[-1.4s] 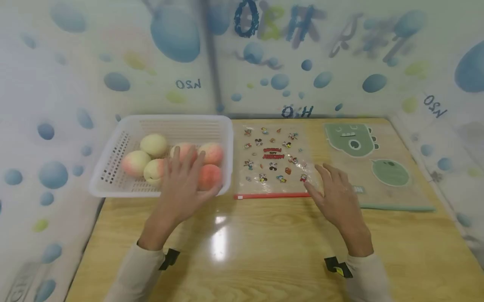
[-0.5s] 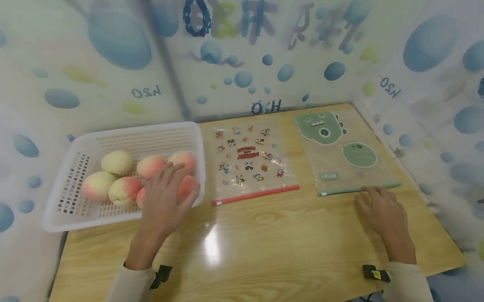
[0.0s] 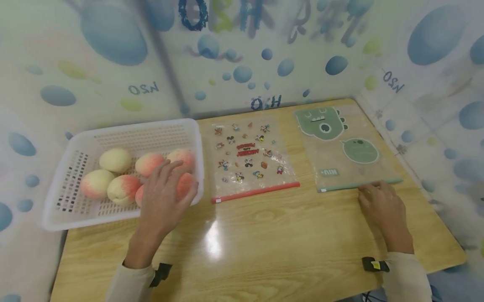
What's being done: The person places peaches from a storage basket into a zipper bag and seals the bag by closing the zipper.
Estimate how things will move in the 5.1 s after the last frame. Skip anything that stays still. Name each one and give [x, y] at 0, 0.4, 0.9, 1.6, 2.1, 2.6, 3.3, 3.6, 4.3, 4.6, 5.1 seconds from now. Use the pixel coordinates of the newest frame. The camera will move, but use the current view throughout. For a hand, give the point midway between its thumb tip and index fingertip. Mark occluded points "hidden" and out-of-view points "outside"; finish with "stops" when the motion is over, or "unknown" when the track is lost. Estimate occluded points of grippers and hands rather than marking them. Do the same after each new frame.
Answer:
clear zipper bag with green cartoon print: [345, 148] [345, 148] [345, 146] [342, 152] [333, 155] [312, 160] [293, 167] [292, 169] [291, 168] stops
left hand: [188, 178] [186, 179] [185, 179] [184, 180] [192, 181] [212, 182] [242, 180] [250, 179] [260, 176] [259, 175] [254, 171]
right hand: [356, 193] [352, 191] [355, 183] [349, 177] [333, 177] [305, 184] [282, 194] [277, 198] [277, 197] [280, 196] [286, 197]

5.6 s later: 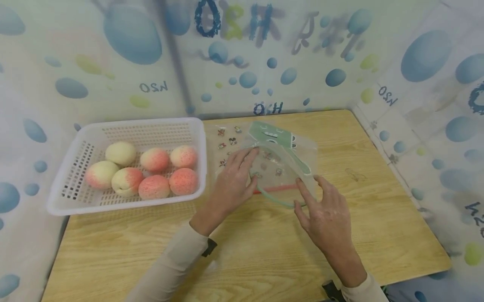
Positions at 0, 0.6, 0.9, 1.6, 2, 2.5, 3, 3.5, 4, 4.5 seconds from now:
clear zipper bag with green cartoon print: [283, 162] [283, 161] [296, 164] [292, 172] [288, 173] [290, 172] stops
pink and yellow peach: [183, 181] [183, 181] [183, 181] [183, 181] [183, 181] [183, 181] [184, 175] [184, 175] [184, 174] [186, 163]
left hand: [253, 162] [256, 164] [261, 164] [256, 170] [230, 173] [187, 169] [186, 171] [185, 173] [185, 173] [189, 164]
right hand: [294, 192] [304, 187] [302, 187] [286, 190] [283, 193] [281, 200] [277, 201] stops

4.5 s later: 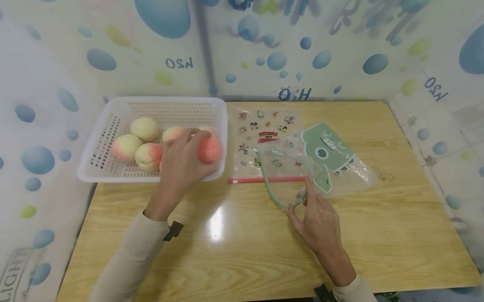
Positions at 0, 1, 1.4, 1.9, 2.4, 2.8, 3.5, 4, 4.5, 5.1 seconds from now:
pink and yellow peach: [208, 148] [277, 181] [278, 185] [281, 181] [303, 153] stops
left hand: [210, 149] [274, 187] [273, 190] [266, 196] [274, 199] [270, 194] [255, 182] [225, 162] [184, 155] [171, 163]

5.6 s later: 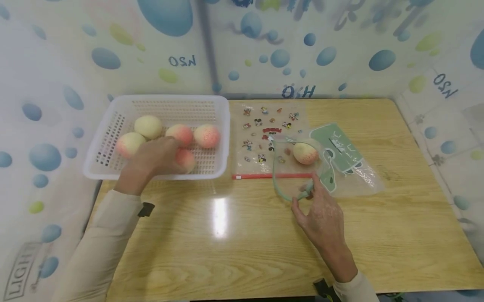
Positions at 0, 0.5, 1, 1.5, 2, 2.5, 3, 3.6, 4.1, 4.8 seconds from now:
pink and yellow peach: [183, 161] [189, 154] [203, 145] [234, 150] [280, 172] [284, 178] [290, 178] [305, 173] stops
left hand: [178, 160] [186, 155] [201, 149] [229, 154] [276, 177] [280, 184] [273, 188] [274, 190] [259, 179] [234, 159]

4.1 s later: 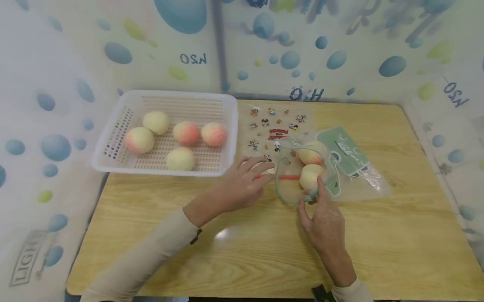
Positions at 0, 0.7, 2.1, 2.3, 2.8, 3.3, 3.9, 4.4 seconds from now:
yellow peach with red blush and crease: [181, 159] [181, 159] [181, 159] [184, 159] [183, 157] [185, 155] [192, 149] [199, 147]
left hand: [264, 179] [241, 159] [189, 151] [184, 152] [185, 157] [184, 157] [195, 150] [201, 148]

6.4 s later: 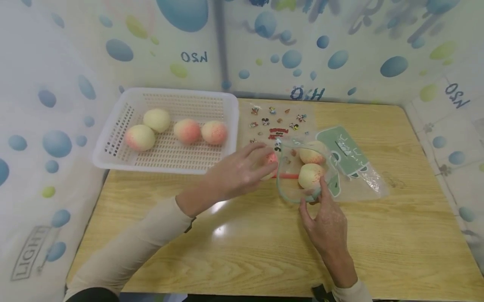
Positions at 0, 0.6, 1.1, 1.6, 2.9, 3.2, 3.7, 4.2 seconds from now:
yellow peach with red blush and crease: [265, 163] [285, 180] [287, 183] [286, 180] [294, 167] stops
left hand: [264, 171] [284, 185] [284, 190] [275, 199] [273, 192] [267, 184] [251, 167] [230, 136]

